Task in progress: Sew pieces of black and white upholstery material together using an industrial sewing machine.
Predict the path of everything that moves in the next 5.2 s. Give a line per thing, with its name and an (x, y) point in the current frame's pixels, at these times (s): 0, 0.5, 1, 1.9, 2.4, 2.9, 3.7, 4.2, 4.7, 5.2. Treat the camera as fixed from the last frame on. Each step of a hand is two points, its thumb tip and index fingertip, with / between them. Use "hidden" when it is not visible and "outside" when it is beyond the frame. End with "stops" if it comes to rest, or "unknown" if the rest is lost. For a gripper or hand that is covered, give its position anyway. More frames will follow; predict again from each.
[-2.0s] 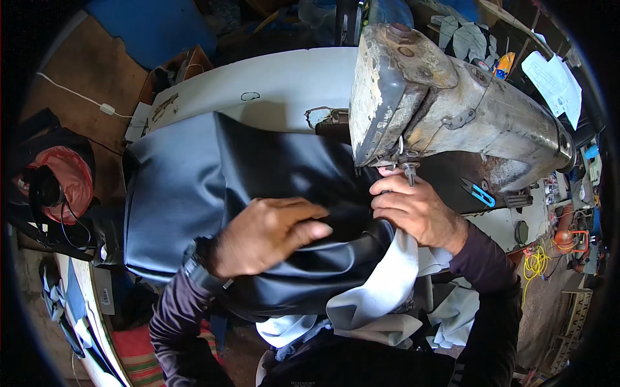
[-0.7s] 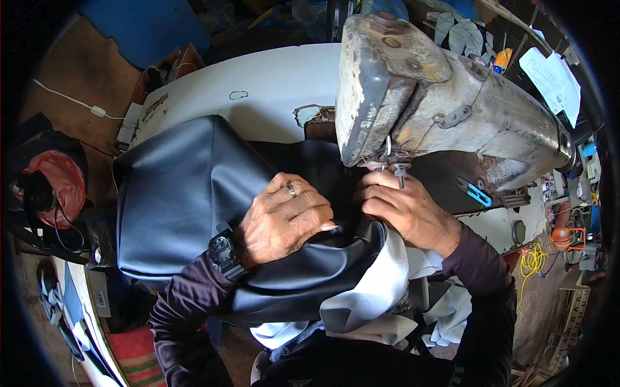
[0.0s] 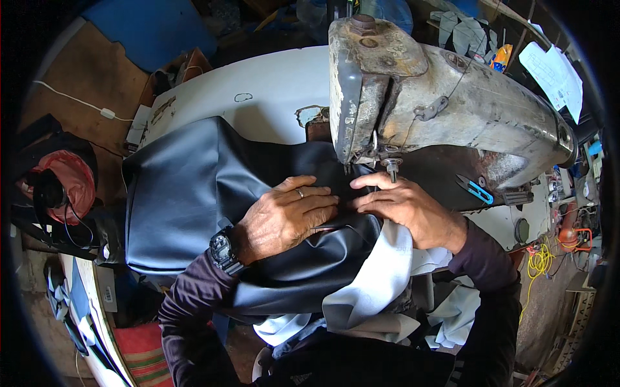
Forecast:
black upholstery cover with white backing: (266, 218) (264, 215) (263, 213) (265, 207) (268, 207) (267, 207) (262, 209) (261, 213) (263, 202) (267, 194)
left hand: (321, 227)/(334, 209) (325, 226)/(337, 213) (327, 225)/(340, 207) (327, 220)/(342, 203) (325, 220)/(346, 201) (329, 219)/(343, 201) (324, 197)/(343, 179) (333, 252)/(334, 224) (340, 227)/(357, 208) (354, 255)/(352, 236)
right hand: (382, 228)/(362, 213) (387, 225)/(371, 208) (387, 220)/(369, 203) (382, 206)/(369, 200) (389, 211)/(372, 202) (388, 216)/(373, 204) (390, 195)/(375, 190) (384, 228)/(370, 213) (383, 210)/(371, 194) (381, 225)/(365, 212)

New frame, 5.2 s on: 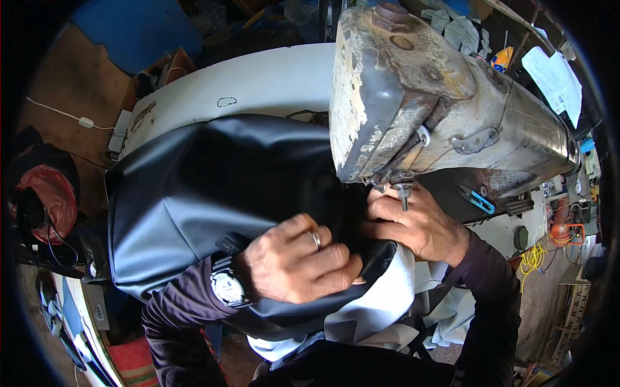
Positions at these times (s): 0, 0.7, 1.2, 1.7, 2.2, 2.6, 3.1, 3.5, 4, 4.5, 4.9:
left hand: (354, 277)/(353, 259) (317, 249)/(333, 223) (316, 246)/(341, 220) (317, 263)/(338, 231) (324, 263)/(341, 230) (329, 259)/(341, 229) (332, 253)/(343, 226) (332, 247)/(340, 218) (332, 236)/(339, 209) (328, 227)/(337, 196) (328, 219)/(336, 186)
right hand: (380, 242)/(364, 228) (373, 231)/(365, 218) (377, 228)/(371, 218) (384, 251)/(369, 237) (393, 248)/(375, 234) (394, 244)/(378, 231) (394, 238)/(380, 227) (393, 228)/(378, 215) (395, 219)/(381, 209) (397, 206)/(380, 198) (392, 200)/(377, 193)

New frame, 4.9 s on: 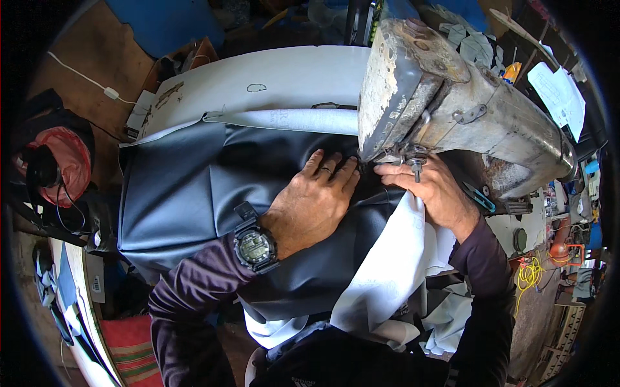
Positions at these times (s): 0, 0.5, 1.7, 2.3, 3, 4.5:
black upholstery cover with white backing: (267, 197) (272, 210) (272, 204) (270, 182) (277, 187) (267, 205)
left hand: (341, 201)/(352, 171) (352, 247)/(360, 215) (337, 238)/(344, 218) (371, 201)/(377, 200) (361, 231)/(362, 188) (349, 227)/(350, 214)
right hand: (402, 188)/(388, 181) (401, 218)/(397, 208) (394, 211)/(388, 205) (399, 201)/(395, 188) (384, 218)/(387, 210) (360, 222)/(355, 201)

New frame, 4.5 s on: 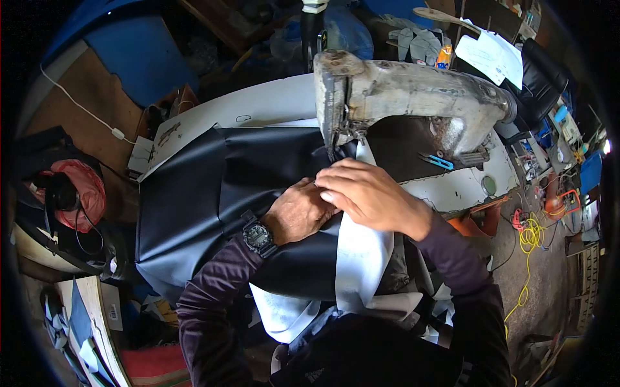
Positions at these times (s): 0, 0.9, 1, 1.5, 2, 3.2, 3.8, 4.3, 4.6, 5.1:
black upholstery cover with white backing: (263, 203) (264, 206) (265, 205) (266, 202) (267, 200) (265, 203) (269, 206) (269, 203) (266, 212) (264, 217)
left hand: (333, 212)/(330, 202) (331, 215)/(335, 200) (330, 214)/(335, 200) (325, 208)/(335, 194) (317, 205)/(322, 188) (319, 209)/(330, 182) (315, 195)/(326, 170) (322, 225)/(335, 199) (335, 226)/(330, 190) (335, 243)/(336, 231)
right hand: (336, 196)/(328, 182) (352, 201)/(351, 192) (358, 203)/(354, 196) (360, 186)/(347, 182) (361, 187)/(349, 184) (363, 188)/(349, 184) (360, 183)/(342, 177) (373, 184)/(363, 178) (388, 204)/(356, 204) (383, 218)/(374, 212)

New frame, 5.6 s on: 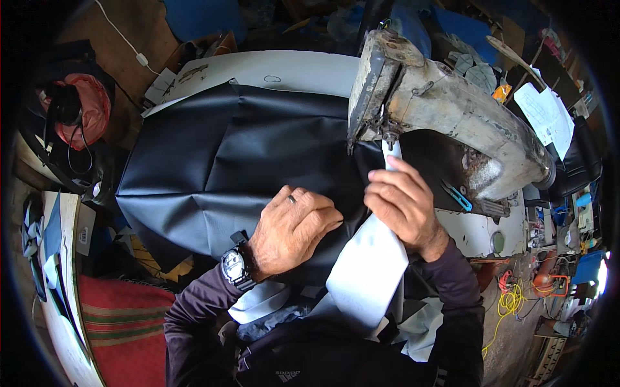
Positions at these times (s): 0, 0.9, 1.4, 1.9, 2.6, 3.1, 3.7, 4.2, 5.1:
black upholstery cover with white backing: (262, 184) (267, 177) (266, 178) (264, 171) (265, 168) (266, 168) (263, 168) (267, 165) (259, 158)
left hand: (335, 225)/(336, 215) (333, 237)/(343, 216) (331, 207)/(346, 171) (334, 215)/(353, 192) (329, 194)/(333, 176) (327, 210)/(333, 197) (327, 202)/(335, 189) (331, 185)/(339, 170) (332, 167)/(336, 155)
right hand: (369, 206)/(368, 197) (370, 210)/(368, 206) (368, 212)/(365, 203) (365, 216)/(361, 205) (366, 208)/(362, 199) (363, 218)/(358, 207) (367, 210)/(363, 200) (367, 198)/(362, 188) (366, 192)/(358, 179)

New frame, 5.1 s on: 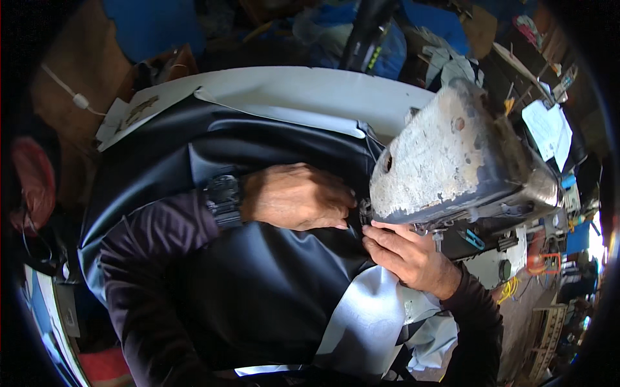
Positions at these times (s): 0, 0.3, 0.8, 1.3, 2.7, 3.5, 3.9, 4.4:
black upholstery cover with white backing: (242, 232) (227, 267) (233, 250) (241, 311) (237, 288) (227, 263) (224, 260) (225, 256)
left hand: (337, 235)/(338, 214) (283, 242)/(293, 204) (151, 287)/(124, 265) unknown
right hand: (379, 255)/(370, 243) (387, 247)/(377, 238) (407, 283)/(404, 275) (389, 290)/(388, 282) (398, 296)/(387, 283) (391, 277)/(380, 270) (381, 256)/(369, 245) (377, 255)/(372, 247)

